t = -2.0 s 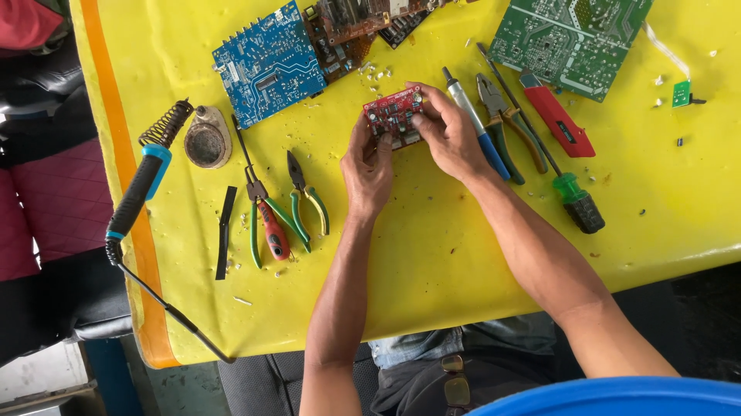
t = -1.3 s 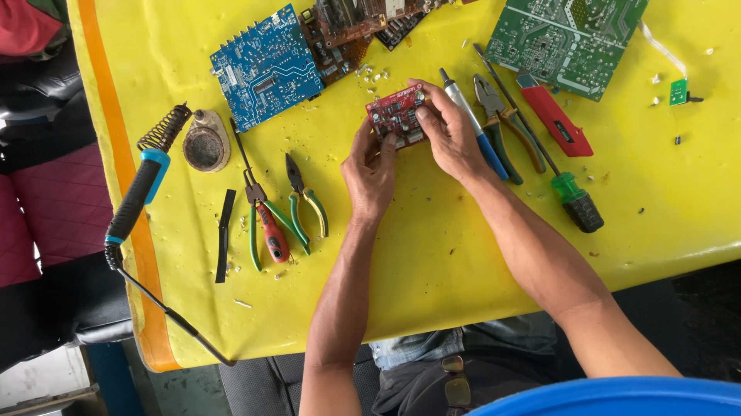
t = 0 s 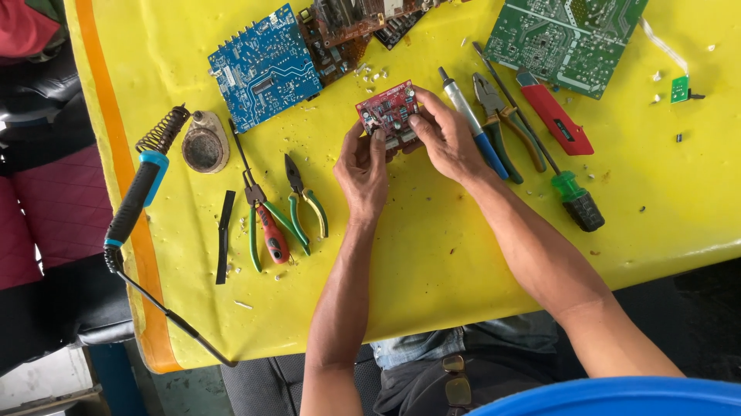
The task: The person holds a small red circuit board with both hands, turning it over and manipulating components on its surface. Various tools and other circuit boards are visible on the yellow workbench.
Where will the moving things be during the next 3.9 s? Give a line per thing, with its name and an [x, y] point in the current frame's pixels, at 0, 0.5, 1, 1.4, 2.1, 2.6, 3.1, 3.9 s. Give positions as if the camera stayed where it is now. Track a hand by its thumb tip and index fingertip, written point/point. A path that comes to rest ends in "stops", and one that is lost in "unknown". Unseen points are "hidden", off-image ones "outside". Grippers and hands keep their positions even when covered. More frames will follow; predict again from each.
left hand: [381, 134]/[371, 120] [388, 136]/[380, 135] [391, 131]/[380, 125] [394, 135]/[383, 127] [391, 134]/[369, 106] [391, 134]/[368, 111] [391, 136]/[370, 108] [394, 137]/[373, 116]
right hand: [420, 112]/[410, 87] [415, 119]/[407, 108] [413, 121]/[409, 106] [416, 119]/[409, 114] [408, 116]/[406, 101] [406, 121]/[403, 98] [406, 120]/[403, 93] [413, 118]/[407, 105]

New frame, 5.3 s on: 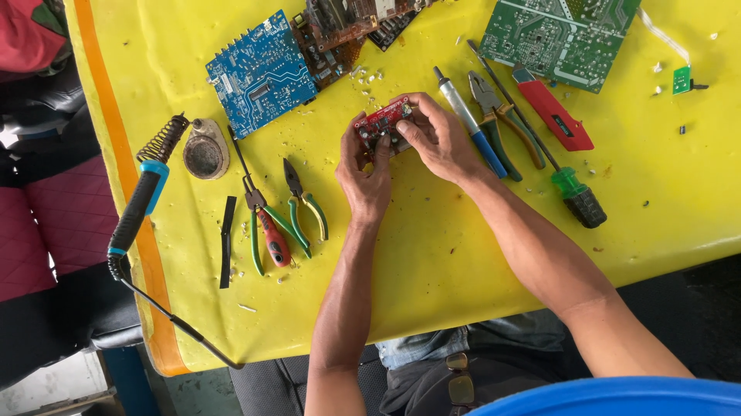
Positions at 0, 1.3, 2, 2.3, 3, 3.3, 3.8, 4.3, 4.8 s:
left hand: [388, 138]/[362, 114] [381, 140]/[363, 121] [375, 139]/[366, 132] [384, 137]/[373, 128] [386, 137]/[372, 127] [385, 137]/[372, 128] [386, 137]/[375, 127] [378, 142]/[367, 119] [374, 141]/[366, 122]

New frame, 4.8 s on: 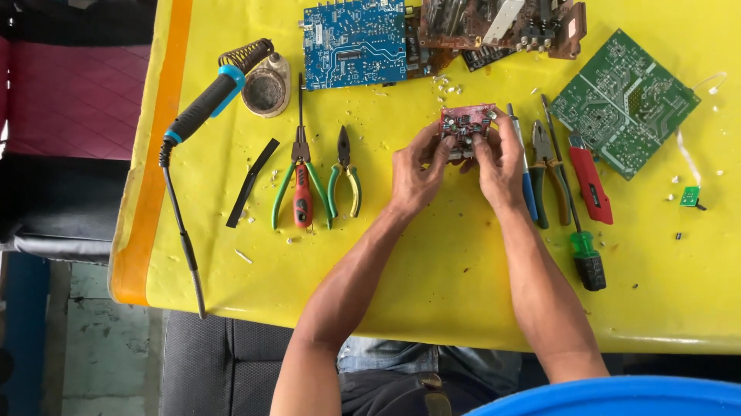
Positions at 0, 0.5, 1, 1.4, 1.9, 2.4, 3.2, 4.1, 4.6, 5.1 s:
left hand: [450, 143]/[445, 124] [450, 135]/[448, 119] [457, 141]/[452, 115] [450, 143]/[439, 110] [455, 146]/[440, 116] [464, 144]/[450, 112] [457, 144]/[447, 112] [459, 147]/[441, 121] [459, 144]/[446, 122] [463, 146]/[449, 125]
right hand: [483, 135]/[483, 111] [495, 135]/[487, 124] [488, 139]/[485, 128] [488, 140]/[490, 110] [485, 136]/[486, 111] [481, 137]/[487, 114] [475, 145]/[488, 109] [492, 134]/[493, 108] [471, 148]/[492, 106] [480, 143]/[492, 106]

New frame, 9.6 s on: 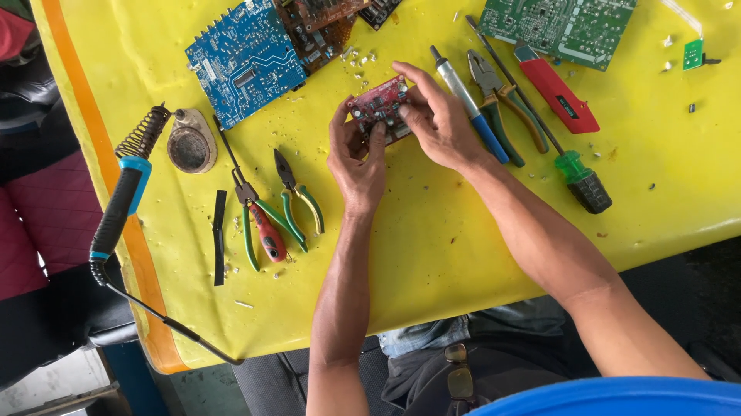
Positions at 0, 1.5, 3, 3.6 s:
right hand: [403, 104]/[396, 66] [394, 120]/[391, 74] [399, 116]/[387, 75] [396, 113]/[390, 76]

